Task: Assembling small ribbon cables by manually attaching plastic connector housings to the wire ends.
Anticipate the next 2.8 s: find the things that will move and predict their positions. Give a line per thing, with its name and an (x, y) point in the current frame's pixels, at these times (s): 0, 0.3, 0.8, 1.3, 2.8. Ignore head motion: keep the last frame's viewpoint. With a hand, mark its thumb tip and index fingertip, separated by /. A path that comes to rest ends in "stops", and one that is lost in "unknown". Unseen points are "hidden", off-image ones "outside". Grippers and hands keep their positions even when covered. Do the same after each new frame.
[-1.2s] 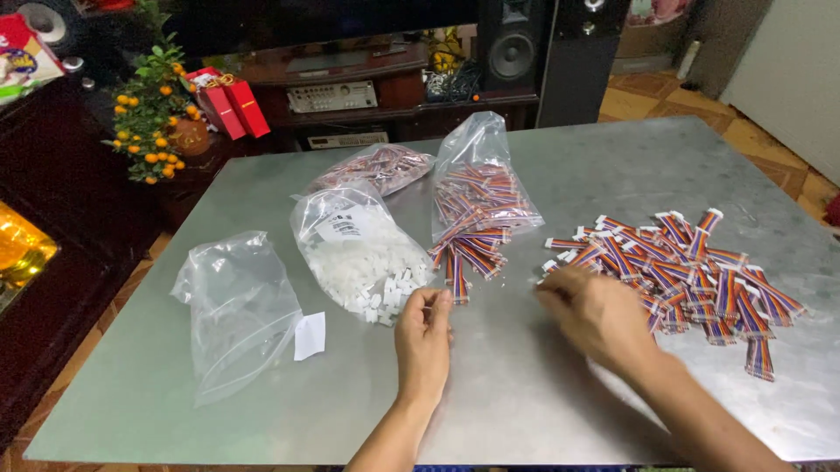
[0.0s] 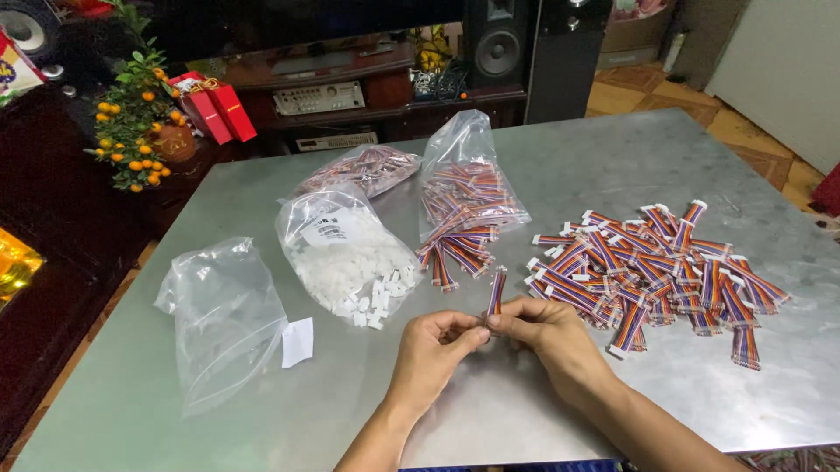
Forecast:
multicolored ribbon cable: (496, 295) (493, 297) (492, 334) (493, 348) (486, 318)
left hand: (487, 334)/(488, 328) (493, 340)/(489, 348) (486, 318)/(484, 312) (483, 316)/(485, 324) (482, 310)/(475, 306)
right hand: (489, 323)/(491, 330) (486, 321)/(490, 330) (483, 322)/(497, 340) (476, 326)/(493, 352) (489, 314)/(493, 331)

